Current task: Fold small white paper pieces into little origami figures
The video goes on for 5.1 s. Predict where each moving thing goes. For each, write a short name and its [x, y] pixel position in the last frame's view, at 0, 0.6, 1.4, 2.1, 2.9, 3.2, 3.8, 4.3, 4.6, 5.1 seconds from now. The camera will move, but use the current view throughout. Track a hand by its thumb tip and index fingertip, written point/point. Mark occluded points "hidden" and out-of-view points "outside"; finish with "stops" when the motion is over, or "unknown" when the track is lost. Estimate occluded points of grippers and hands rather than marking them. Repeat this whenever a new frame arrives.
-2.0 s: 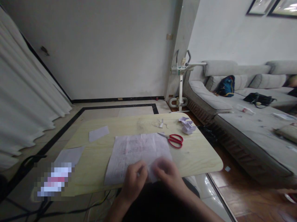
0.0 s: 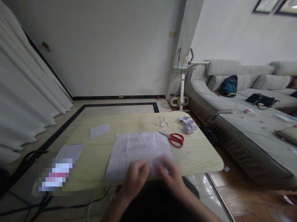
left hand: [149, 163]/[148, 175] [147, 164]/[147, 174] [153, 161]/[153, 160] [158, 167]/[157, 167] [157, 168]/[157, 166] [155, 166]/[157, 167] [154, 167]/[156, 166] [154, 165]/[156, 167] [153, 164]/[156, 168] [155, 165]/[155, 170]
right hand: [158, 164]/[156, 166] [158, 172]/[151, 167] [157, 174]/[150, 160] [155, 159]/[156, 163] [155, 159]/[157, 163] [155, 160]/[155, 163] [155, 160]/[156, 166] stops

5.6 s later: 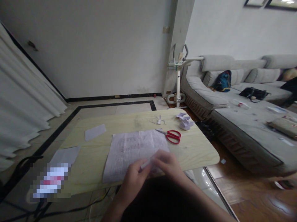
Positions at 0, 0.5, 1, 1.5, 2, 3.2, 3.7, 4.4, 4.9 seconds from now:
small folded white paper piece: [148, 163] [148, 163] [150, 164] [150, 164] [152, 164] [149, 169] [149, 167] [146, 169] [148, 168]
left hand: [153, 163]/[155, 165] [153, 163]/[155, 163] [151, 162]/[154, 165] [151, 161]/[153, 168] [150, 163]/[151, 172] [147, 159]/[146, 169] [146, 161]/[143, 172] [141, 159]/[138, 170] [144, 162]/[142, 173]
right hand: [152, 159]/[154, 164] [152, 159]/[155, 163] [153, 158]/[156, 164] [152, 158]/[155, 162] [153, 157]/[156, 162] [148, 163]/[153, 169] [150, 163]/[156, 170] [150, 167]/[156, 174] [151, 163]/[157, 172]

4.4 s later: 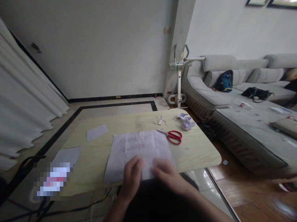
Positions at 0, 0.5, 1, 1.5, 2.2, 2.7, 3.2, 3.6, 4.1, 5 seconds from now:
small folded white paper piece: [147, 170] [149, 168] [155, 169] [158, 170] [151, 162] [151, 164] [152, 165] stops
left hand: [142, 160]/[139, 171] [145, 162]/[143, 174] [151, 167]/[149, 178] [155, 169]/[154, 184] [151, 164]/[151, 155] [148, 160]/[149, 156] [150, 163]/[153, 160] stops
right hand: [151, 168]/[158, 175] [153, 164]/[158, 172] [154, 160]/[156, 164] [156, 159]/[158, 162] [154, 164]/[149, 158] [155, 160]/[155, 163] [154, 161]/[155, 165] [156, 161]/[157, 164] [156, 162]/[156, 165] [157, 163]/[156, 168]

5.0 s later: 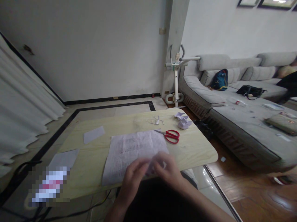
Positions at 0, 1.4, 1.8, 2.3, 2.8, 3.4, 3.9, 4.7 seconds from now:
left hand: [147, 163]/[150, 162] [149, 162]/[151, 162] [150, 162]/[151, 163] [149, 162]/[152, 163] [150, 162]/[151, 163] [150, 163]/[150, 167] [148, 166]/[150, 168] [149, 163]/[150, 171]

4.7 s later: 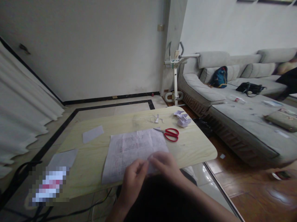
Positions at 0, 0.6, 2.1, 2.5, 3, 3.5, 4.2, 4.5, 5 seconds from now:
left hand: [148, 162]/[149, 169] [149, 164]/[151, 171] [149, 165]/[149, 177] [147, 165]/[148, 177] [148, 164]/[147, 173] [146, 162]/[145, 171] [145, 162]/[144, 172] [146, 163]/[145, 173] [148, 166]/[146, 177]
right hand: [150, 158]/[150, 164] [153, 158]/[154, 165] [150, 159]/[154, 166] [152, 157]/[158, 166] [150, 160]/[153, 166] [152, 160]/[153, 165] [149, 160]/[156, 168] [150, 160]/[156, 167] [149, 162]/[152, 166]

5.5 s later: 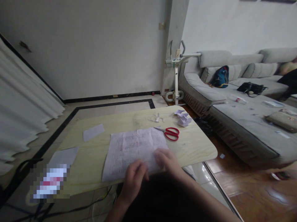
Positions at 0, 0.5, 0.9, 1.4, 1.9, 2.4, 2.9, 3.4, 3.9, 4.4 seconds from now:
small folded white paper piece: [153, 164] [153, 161] [152, 165] [151, 174] [150, 168] [150, 166] [153, 168] [148, 168] [150, 167] [150, 164]
left hand: [147, 161]/[146, 175] [150, 164]/[149, 175] [146, 162]/[146, 171] [148, 168]/[144, 178] [147, 165]/[144, 177] [147, 162]/[146, 174] [150, 166]/[148, 177] [145, 160]/[144, 170] [147, 160]/[145, 169] [146, 158]/[146, 157]
right hand: [154, 151]/[158, 162] [150, 159]/[151, 163] [153, 155]/[156, 161] [149, 166]/[153, 172] [152, 160]/[157, 168] [150, 157]/[157, 167] [154, 158]/[161, 166] [150, 161]/[155, 167] [151, 158]/[156, 167] [151, 160]/[159, 167]

